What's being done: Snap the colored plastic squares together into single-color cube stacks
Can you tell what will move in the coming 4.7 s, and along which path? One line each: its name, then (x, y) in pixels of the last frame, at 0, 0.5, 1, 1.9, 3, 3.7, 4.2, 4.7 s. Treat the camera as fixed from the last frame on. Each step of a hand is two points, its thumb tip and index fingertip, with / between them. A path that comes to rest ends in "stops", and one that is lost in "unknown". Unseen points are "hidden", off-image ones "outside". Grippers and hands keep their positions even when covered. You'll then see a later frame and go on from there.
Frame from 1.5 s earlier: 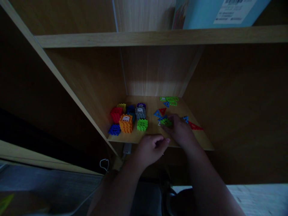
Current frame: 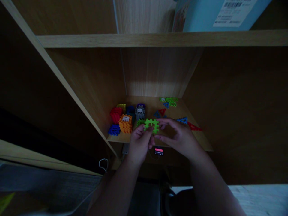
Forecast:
green plastic square: (152, 125) (155, 120) (142, 123) stops
green plastic square: (173, 104) (173, 104) (173, 104) (173, 104) (173, 104) (172, 103) (173, 104) (167, 118)
left hand: (153, 126)/(152, 132) (178, 154)/(163, 160) (178, 163)/(164, 165) (178, 163)/(165, 165) (174, 151)/(164, 156) (174, 149)/(164, 155) (173, 149)/(163, 155) (168, 136)/(167, 138)
right hand: (156, 136)/(156, 122) (157, 127)/(159, 119) (145, 128)/(146, 121) (146, 129)/(146, 121) (171, 115)/(170, 113) (169, 107)/(173, 106) (171, 111)/(174, 109) (168, 117)/(176, 114)

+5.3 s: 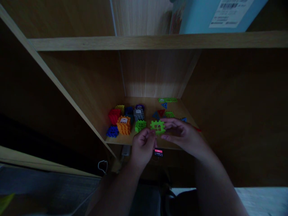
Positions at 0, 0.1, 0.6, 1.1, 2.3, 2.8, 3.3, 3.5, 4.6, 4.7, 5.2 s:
green plastic square: (158, 127) (157, 127) (156, 127) (144, 124) (141, 125) stops
green plastic square: (170, 114) (170, 114) (170, 114) (170, 114) (170, 114) (170, 114) (168, 114) (168, 117) (168, 118) (167, 117) (150, 129)
left hand: (156, 130)/(154, 140) (155, 129)/(154, 139) (153, 128)/(153, 139) (179, 163)/(163, 165) (179, 164)/(163, 165) (179, 164)/(163, 165) (179, 163)/(163, 164) (177, 161)/(163, 164) (175, 151)/(164, 161) (170, 142)/(164, 153) (153, 130)/(153, 149)
right hand: (161, 137)/(161, 122) (161, 138)/(160, 123) (160, 135)/(162, 126) (146, 130)/(150, 123) (144, 130)/(145, 123) (144, 130)/(146, 122) (169, 121)/(170, 118) (168, 122)/(171, 120) (169, 122)/(173, 118) (169, 123)/(172, 117) (155, 141)/(154, 125)

